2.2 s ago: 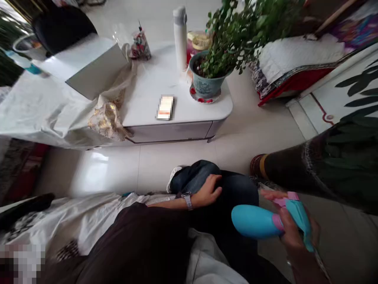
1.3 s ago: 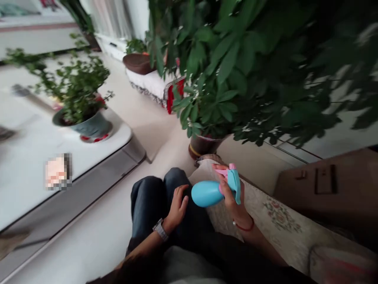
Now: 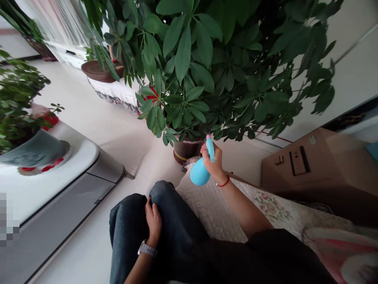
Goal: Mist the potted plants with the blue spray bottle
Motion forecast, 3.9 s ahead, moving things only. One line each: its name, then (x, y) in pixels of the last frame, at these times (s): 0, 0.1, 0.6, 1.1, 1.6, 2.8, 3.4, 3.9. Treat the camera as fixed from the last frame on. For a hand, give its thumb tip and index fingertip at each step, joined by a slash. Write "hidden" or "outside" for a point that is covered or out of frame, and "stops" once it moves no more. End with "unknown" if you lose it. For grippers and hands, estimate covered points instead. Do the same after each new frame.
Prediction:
blue spray bottle with pink nozzle: (203, 167) (202, 170) (202, 177) (195, 175) (188, 182) (207, 169) (194, 178) (179, 173)
right hand: (204, 149)/(199, 146) (204, 151)/(200, 146) (203, 158)/(200, 150) (197, 158)/(195, 156) (189, 162)/(185, 158) (215, 142)/(210, 143) (199, 147)/(195, 145) (188, 136)/(182, 135)

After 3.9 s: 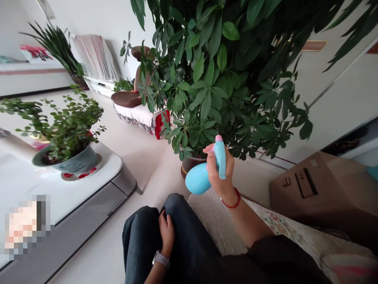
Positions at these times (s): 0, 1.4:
blue spray bottle with pink nozzle: (204, 175) (184, 174)
right hand: (209, 151)/(205, 151) (178, 145)/(184, 147)

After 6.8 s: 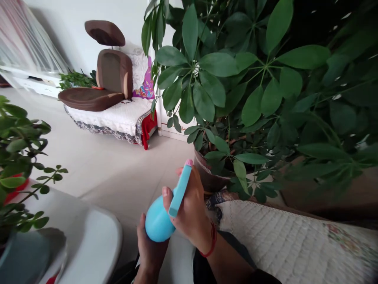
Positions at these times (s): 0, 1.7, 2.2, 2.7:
blue spray bottle with pink nozzle: (167, 211) (200, 227) (205, 237) (191, 244)
right hand: (166, 188)/(174, 173) (198, 212)/(210, 182) (201, 227)/(211, 198) (194, 226)/(201, 202)

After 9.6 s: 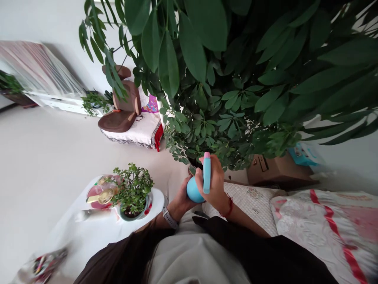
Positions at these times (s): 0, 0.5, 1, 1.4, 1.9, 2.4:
blue spray bottle with pink nozzle: (197, 185) (182, 186) (194, 191) (203, 199) (210, 199) (213, 196)
left hand: (191, 175)/(201, 179) (179, 177)/(188, 177) (187, 185)/(195, 188) (194, 191)/(201, 196) (200, 187)/(208, 193) (202, 182)/(212, 187)
right hand: (197, 169)/(197, 158) (175, 166)/(173, 158) (196, 172)/(195, 163) (210, 181)/(209, 176) (218, 189)/(220, 179) (223, 185)/(224, 178)

